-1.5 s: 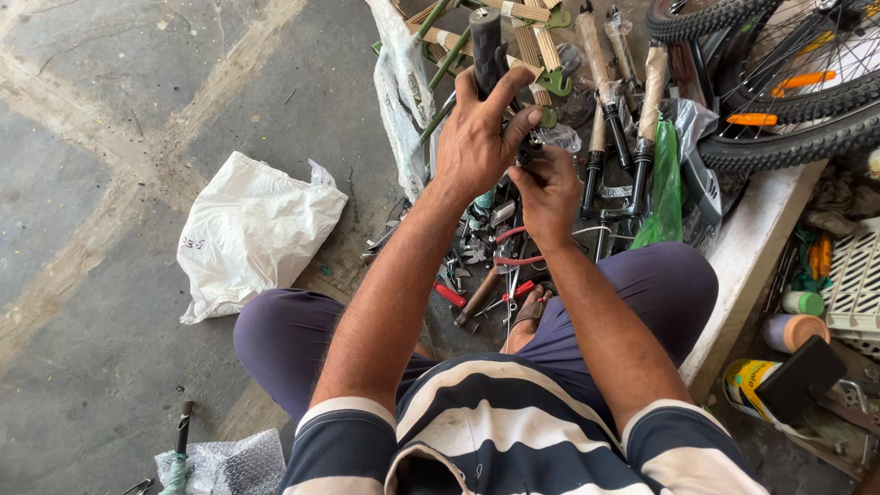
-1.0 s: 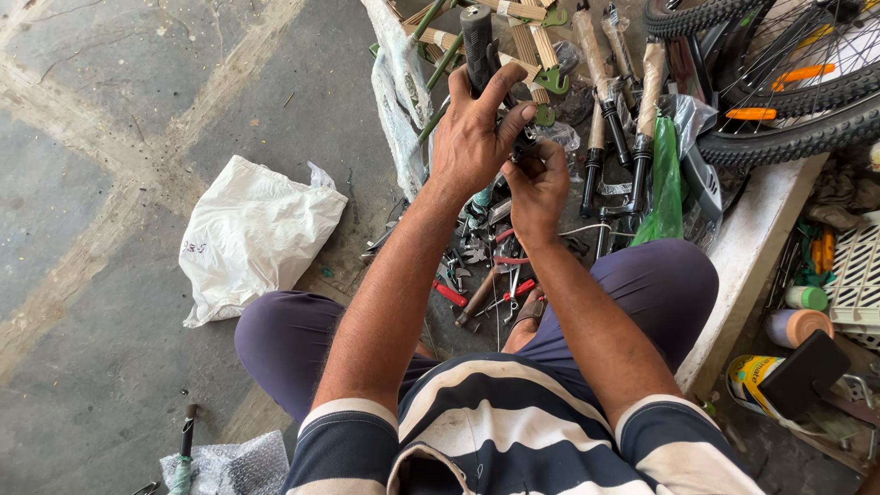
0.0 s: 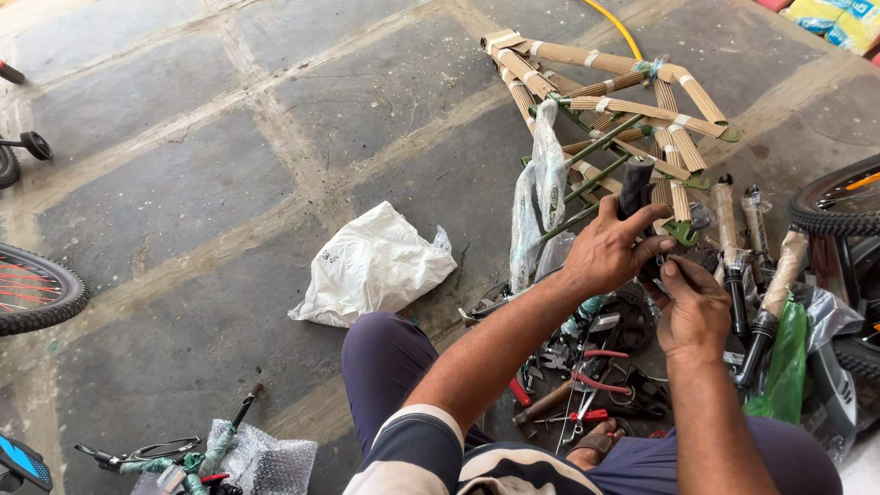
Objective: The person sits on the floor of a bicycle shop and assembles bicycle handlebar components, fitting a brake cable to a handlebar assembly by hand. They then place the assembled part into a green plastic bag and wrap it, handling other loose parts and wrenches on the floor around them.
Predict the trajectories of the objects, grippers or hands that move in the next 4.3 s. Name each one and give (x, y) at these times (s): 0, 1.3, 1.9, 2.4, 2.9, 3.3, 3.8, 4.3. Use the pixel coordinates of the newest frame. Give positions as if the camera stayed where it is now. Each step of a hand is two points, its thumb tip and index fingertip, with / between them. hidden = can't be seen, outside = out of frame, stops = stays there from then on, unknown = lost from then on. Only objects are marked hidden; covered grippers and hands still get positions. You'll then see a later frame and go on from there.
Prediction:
handlebar with black grips and green wrapping: (591, 302) (584, 301) (571, 302) (580, 305) (589, 304) (589, 299) hidden hidden
thin silver brake cable: (646, 344) (687, 379) (684, 381) (681, 383) (693, 381) stops
left hand: (671, 245)/(667, 210) (640, 277)/(648, 210) (642, 273)/(646, 211) (652, 277)/(651, 212) (654, 267)/(650, 213) (642, 243)/(645, 212) unknown
right hand: (669, 268)/(672, 259) (651, 285)/(649, 275) (648, 279)/(640, 273) (656, 277)/(648, 276) (658, 283)/(649, 276) (642, 271)/(642, 268) (625, 315)/(626, 310) (532, 401)/(534, 394)

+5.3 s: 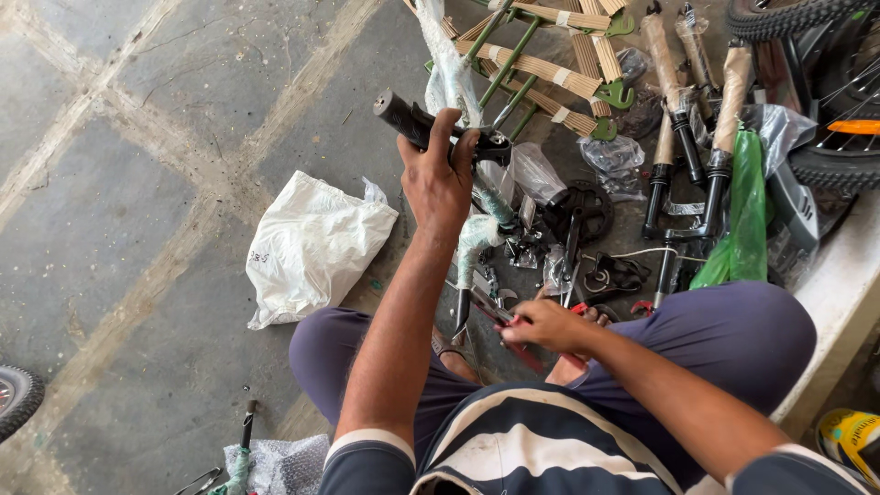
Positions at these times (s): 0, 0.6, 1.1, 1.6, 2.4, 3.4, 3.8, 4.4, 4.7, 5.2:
handlebar with black grips and green wrapping: (487, 199) (488, 209) (485, 209) (484, 210) (490, 213) (503, 217) stops
red-handled pliers: (512, 334) (559, 234) (554, 232) (542, 241) (595, 207) (557, 299) stops
thin silver brake cable: (639, 252) (639, 252) (639, 252) (639, 252) (639, 252) (648, 261) (655, 260) stops
left hand: (473, 134)/(452, 112) (478, 148)/(458, 125) (477, 148)/(456, 128) (474, 148)/(454, 129) (473, 143)/(451, 123) (494, 146)/(473, 123) (500, 147)/(479, 122) (507, 147)/(488, 121) (506, 146)/(486, 119) (512, 137)/(486, 117)
right hand: (505, 337)/(510, 325) (580, 218)/(547, 238) (571, 198)/(532, 222) (571, 192)/(537, 219) (597, 188)/(587, 194) (522, 193)/(521, 185) (520, 183)/(525, 178) (524, 180)/(531, 174) (520, 180)/(538, 172) (511, 179)/(536, 159)

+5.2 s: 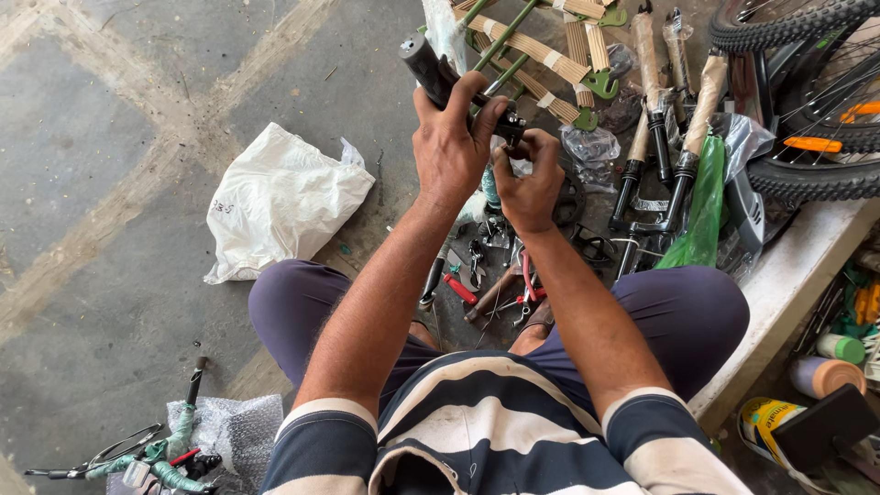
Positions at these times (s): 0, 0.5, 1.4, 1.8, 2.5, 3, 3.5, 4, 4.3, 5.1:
handlebar with black grips and green wrapping: (490, 183) (490, 183) (497, 189) (501, 190) (498, 189) (497, 191) (481, 180) (474, 166) stops
left hand: (502, 102)/(478, 78) (503, 101)/(479, 78) (514, 107)/(490, 81) (521, 106)/(497, 80) (518, 106)/(496, 82) (514, 109)/(492, 84) (489, 106)/(452, 54) (489, 67)/(378, 9) (504, 81)/(393, 6) (473, 56)/(401, 15)
right hand: (495, 150)/(521, 132) (512, 133)/(526, 111) (515, 125)/(531, 127) (531, 128)/(540, 123) (525, 127)/(534, 117) (522, 136)/(532, 110) (501, 155)/(503, 150) (495, 154)/(497, 152) (500, 151)/(503, 150) (500, 169)/(502, 167)

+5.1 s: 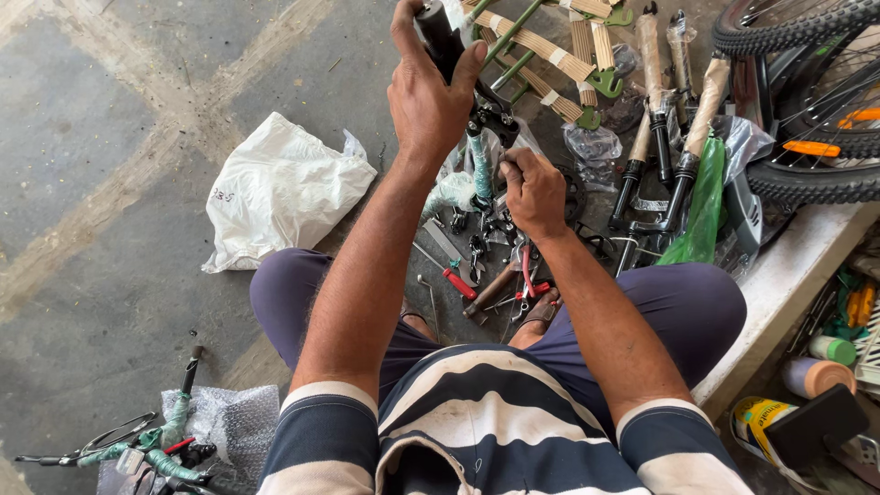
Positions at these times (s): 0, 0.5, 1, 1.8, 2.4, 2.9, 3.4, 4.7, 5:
handlebar with black grips and green wrapping: (480, 162) (495, 166) (497, 169) (495, 169) (490, 168) (485, 169) (488, 168) (404, 248) (403, 293)
thin silver brake cable: (623, 239) (631, 240) (629, 240) (627, 240) (630, 239) (629, 238) (628, 237) (434, 271) (477, 285)
left hand: (483, 47)/(413, 4) (514, 52)/(444, 2) (517, 56)/(445, 2) (517, 60)/(444, 7) (507, 59)/(432, 7) (496, 63)/(423, 7) (502, 62)/(428, 6) (331, 240)/(301, 212) (308, 352)/(275, 335)
right hand: (504, 163)/(506, 161) (558, 124)/(538, 119) (543, 109)/(537, 125) (510, 158)/(515, 160) (506, 162)/(512, 163) (502, 164)/(502, 158) (502, 161)/(506, 161) (480, 263)/(473, 259) (563, 240)/(552, 238)

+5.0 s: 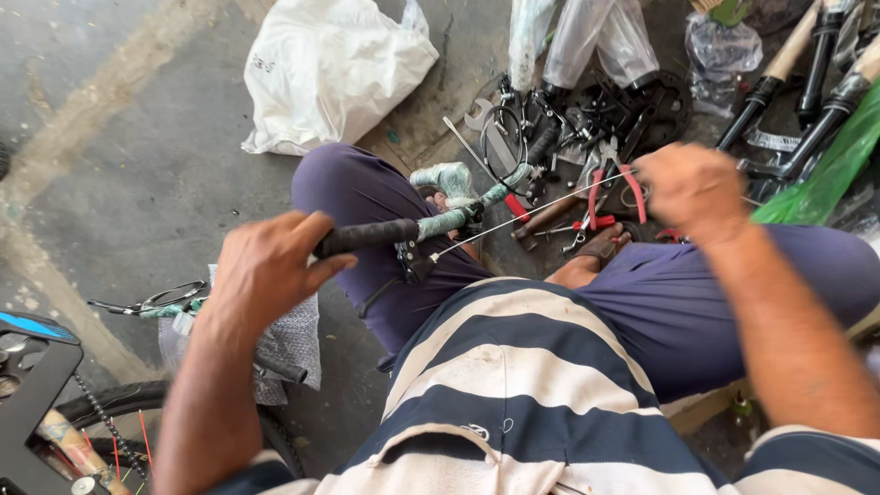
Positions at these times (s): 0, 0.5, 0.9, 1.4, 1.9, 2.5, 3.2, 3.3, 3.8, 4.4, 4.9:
handlebar with black grips and green wrapping: (461, 216) (482, 239) stops
thin silver brake cable: (536, 210) (665, 198) (556, 256) (603, 288) (793, 319) (664, 308) (552, 237) (543, 253) (537, 275) (507, 244) (559, 183)
black brake cable housing: (502, 142) (502, 142) (513, 147) (526, 154) (514, 156) (525, 168) (583, 132) (576, 167) (645, 146) (662, 105) (594, 126)
left hand: (351, 264)/(318, 241) (359, 196)/(338, 120) (663, 236)/(683, 147) (567, 106)/(592, 84) (555, 101)/(578, 86) (573, 128)/(601, 111) (552, 116)/(595, 109) (563, 140)/(598, 129) (627, 241)/(654, 211) (622, 168)/(619, 178) (542, 233)/(535, 242)
right hand: (654, 173)/(641, 169) (869, 74)/(858, 73) (542, 160)/(533, 150) (646, 163)/(628, 170) (803, 185)/(798, 142) (644, 160)/(647, 120) (628, 178)/(621, 155) (617, 178)/(607, 168) (694, 115)/(655, 117) (684, 100)/(681, 80) (599, 116)/(602, 116)

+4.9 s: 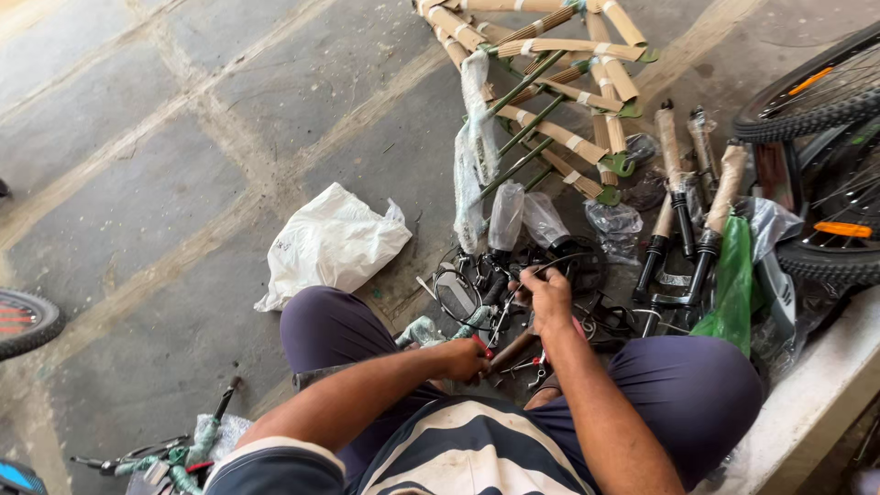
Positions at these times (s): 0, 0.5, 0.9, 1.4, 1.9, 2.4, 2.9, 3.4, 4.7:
thin silver brake cable: (502, 316) (453, 356) (428, 382) (423, 386) (440, 351) (426, 367) (441, 371) (424, 373) (447, 363)
black brake cable housing: (529, 275) (501, 304) (471, 334) (456, 343) (513, 298) (510, 305) (472, 314) (431, 324) (453, 306)
left hand: (497, 363)/(495, 373) (460, 368)/(457, 349) (434, 323)/(422, 302) (429, 315)/(421, 293) (524, 305)/(521, 295) (474, 317)/(462, 319) (423, 354)/(435, 324) (426, 329)/(429, 302) (433, 320)/(441, 318)
right hand: (518, 262)/(521, 262) (459, 313)/(470, 306) (440, 353)/(445, 346) (430, 363)/(436, 358) (425, 354)/(432, 349) (550, 284)/(558, 272) (437, 351)/(424, 341) (434, 335)/(435, 324) (476, 321)/(480, 313)

